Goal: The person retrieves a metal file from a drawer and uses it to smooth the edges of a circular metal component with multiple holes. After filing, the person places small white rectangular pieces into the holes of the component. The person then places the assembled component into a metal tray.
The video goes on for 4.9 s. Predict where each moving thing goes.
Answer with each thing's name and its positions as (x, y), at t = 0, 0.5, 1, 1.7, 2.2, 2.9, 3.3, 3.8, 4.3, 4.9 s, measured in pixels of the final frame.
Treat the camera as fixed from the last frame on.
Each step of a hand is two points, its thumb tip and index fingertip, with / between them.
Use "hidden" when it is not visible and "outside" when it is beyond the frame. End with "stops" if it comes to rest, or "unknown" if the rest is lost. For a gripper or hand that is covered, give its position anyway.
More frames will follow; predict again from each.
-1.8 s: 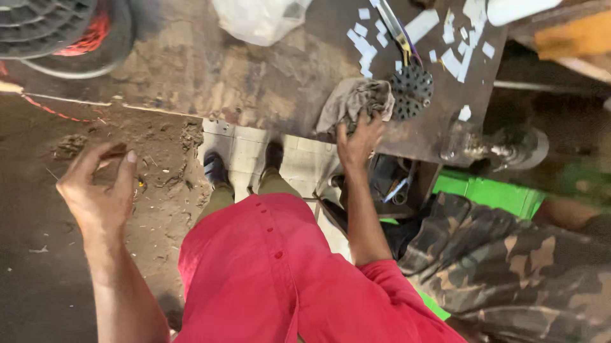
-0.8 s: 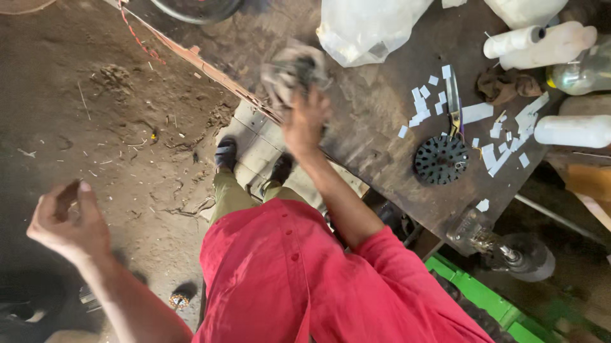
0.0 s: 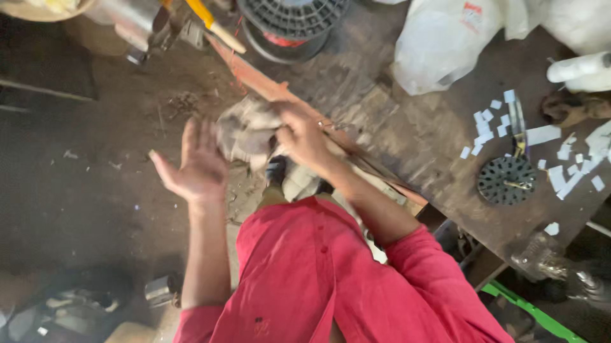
grey cloth rag: (250, 131) (397, 103) (496, 275) (478, 269) stops
black slotted metal disc: (506, 180) (506, 180) (506, 180) (448, 188) (429, 165) (448, 159) (448, 154) (449, 153) (442, 153) (451, 155)
small white paper piece: (476, 150) (476, 150) (476, 150) (476, 150) (464, 169) (447, 158) (449, 153) hidden hidden hidden
small white paper piece: hidden hidden hidden (556, 178) (556, 178) (556, 178) (556, 178) (556, 178) (539, 176) (492, 218)
left hand: (152, 158)/(195, 122) (363, 109)/(406, 119) (433, 197)/(439, 182) (505, 229)/(519, 207) (496, 164)/(492, 155) (501, 151)/(512, 150) (504, 149)/(512, 137) (500, 148)/(504, 137) (499, 153)/(504, 130) (507, 154)/(514, 134)
right hand: (271, 133)/(265, 126) (389, 121)/(402, 107) (490, 275)/(502, 278) (524, 194)/(514, 192) (504, 174)/(515, 169) (484, 168)/(492, 165) (491, 159)/(491, 165) (493, 163)/(497, 160) (510, 183)/(528, 176) (490, 219)/(496, 213)

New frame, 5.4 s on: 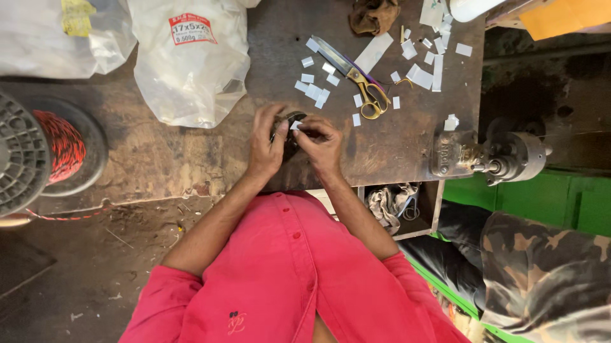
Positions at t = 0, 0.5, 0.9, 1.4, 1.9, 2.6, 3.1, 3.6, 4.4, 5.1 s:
black slotted metal disc: (290, 130) (290, 131) (290, 125) (290, 127) (296, 129) (296, 114) (297, 116) (290, 121) (299, 123) (299, 124)
small white paper piece: (312, 91) (312, 91) (312, 91) (312, 91) (317, 129) (295, 119) (295, 119) hidden hidden hidden
small white paper piece: (322, 99) (322, 99) (322, 99) (322, 99) (322, 99) (322, 99) (322, 99) (328, 109) (302, 123) (298, 125)
left hand: (285, 122)/(288, 111) (282, 125)/(285, 106) (279, 122)/(281, 107) (293, 125)/(280, 102) (298, 116)/(295, 106) (290, 112)/(291, 95) (287, 115)/(285, 98) (292, 116)/(279, 99) (296, 111)/(294, 102) (290, 123)/(292, 111)
right hand: (296, 134)/(299, 129) (294, 129)/(297, 132) (291, 132)/(295, 126) (321, 102)/(327, 89) (322, 126)/(323, 118) (303, 116)/(306, 118) (299, 120)/(301, 110) (325, 133)/(331, 108) (307, 128)/(310, 120) (303, 126)/(306, 126)

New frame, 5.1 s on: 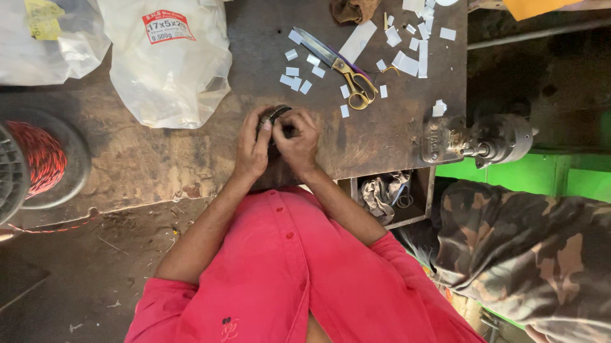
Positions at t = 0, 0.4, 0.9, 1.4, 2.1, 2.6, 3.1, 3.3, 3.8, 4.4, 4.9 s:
small white paper piece: (305, 87) (305, 87) (302, 94) (323, 159) (275, 118) (272, 116) hidden hidden hidden hidden hidden
small white paper piece: (296, 84) (296, 84) (296, 84) (296, 84) (296, 84) (296, 84) (296, 84) (315, 93) (328, 167) (282, 124) (273, 120)
left hand: (267, 122)/(268, 108) (263, 122)/(262, 106) (266, 123)/(254, 106) (273, 114)/(269, 105) (264, 117)/(266, 102) (263, 117)/(262, 103) (271, 118)/(255, 98) (272, 121)/(258, 97) (273, 113)/(272, 103) (268, 126)/(274, 110) (266, 120)/(263, 106)
right hand: (281, 123)/(285, 123) (276, 128)/(280, 119) (304, 119)/(308, 96) (327, 160)/(325, 154) (275, 119)/(279, 119) (275, 125)/(277, 120) (303, 85)/(302, 69) (314, 121)/(317, 97) (333, 162)/(335, 154) (286, 120)/(290, 124) (278, 127)/(280, 119)

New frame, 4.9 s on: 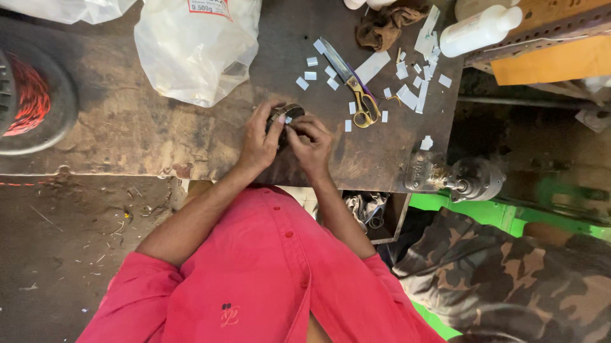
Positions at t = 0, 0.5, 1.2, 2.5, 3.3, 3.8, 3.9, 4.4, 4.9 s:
black slotted metal disc: (287, 122) (290, 127) (285, 124) (281, 126) (277, 128) (274, 121) (277, 126) (272, 124) (271, 118)
small white paper piece: (302, 83) (302, 83) (337, 187) (282, 122) (280, 124) (278, 123) (277, 123) hidden hidden
small white paper piece: (317, 125) (317, 125) (317, 125) (317, 125) (317, 125) (313, 126) (312, 126) (310, 127) (330, 182)
left hand: (281, 117)/(281, 105) (294, 123)/(281, 100) (286, 118)/(283, 86) (274, 119)/(279, 111) (271, 116)/(268, 106) (267, 115)/(264, 108) (271, 117)/(267, 108) (276, 111)/(270, 94) (273, 112)/(267, 86)
right hand: (288, 128)/(292, 121) (308, 101)/(310, 91) (336, 201)/(332, 186) (279, 132)/(284, 126) (274, 123)/(278, 121) (275, 130)/(277, 124) (277, 127)/(278, 118) (313, 142)/(317, 123) (334, 198)/(331, 180)

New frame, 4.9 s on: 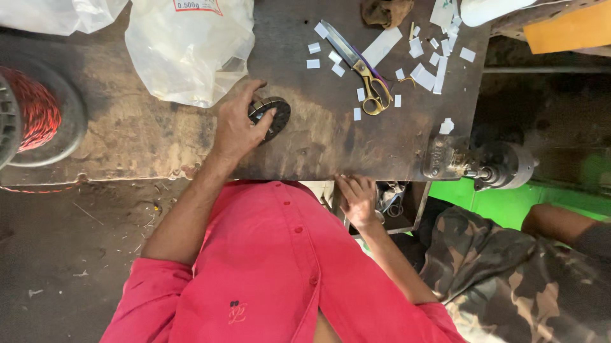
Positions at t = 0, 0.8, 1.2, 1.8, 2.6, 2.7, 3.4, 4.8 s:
black slotted metal disc: (270, 117) (270, 118) (275, 119) (274, 123) (272, 119) (269, 121) (268, 117) (257, 122)
small white paper piece: (339, 176) (287, 116) (285, 118) (274, 114) (273, 112) (270, 114) hidden hidden
small white paper piece: (313, 64) (313, 64) (313, 64) (313, 64) (313, 64) (313, 64) (321, 122) (261, 114)
left hand: (272, 111)/(263, 84) (271, 111)/(265, 85) (273, 104)/(271, 93) (267, 113)/(269, 97) (262, 113)/(264, 97) (261, 113)/(264, 95) (269, 112)/(258, 92) (250, 116)/(249, 100)
right hand: (345, 191)/(341, 174) (288, 126)/(290, 118) (283, 126)/(288, 119) (280, 117)/(285, 119) (275, 121)/(277, 117) (276, 120)/(278, 111) (325, 134)/(317, 120) (260, 118)/(262, 115)

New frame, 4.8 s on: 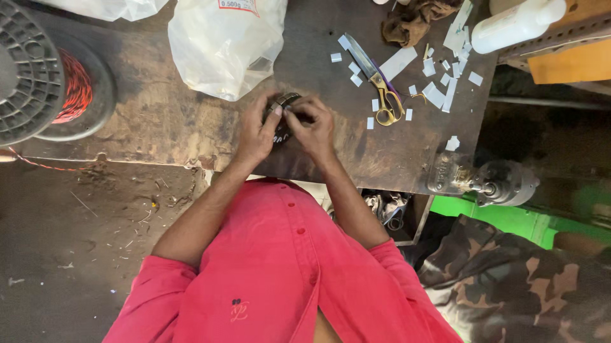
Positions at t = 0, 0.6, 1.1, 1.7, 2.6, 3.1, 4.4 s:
small white paper piece: (356, 80) (356, 80) (335, 160) (288, 121) hidden hidden hidden
right hand: (286, 111)/(288, 109) (318, 90)/(322, 78) (324, 189)/(338, 166) (293, 132)/(297, 123) (286, 118)/(290, 113) (325, 130)/(328, 121) (289, 113)/(294, 114)

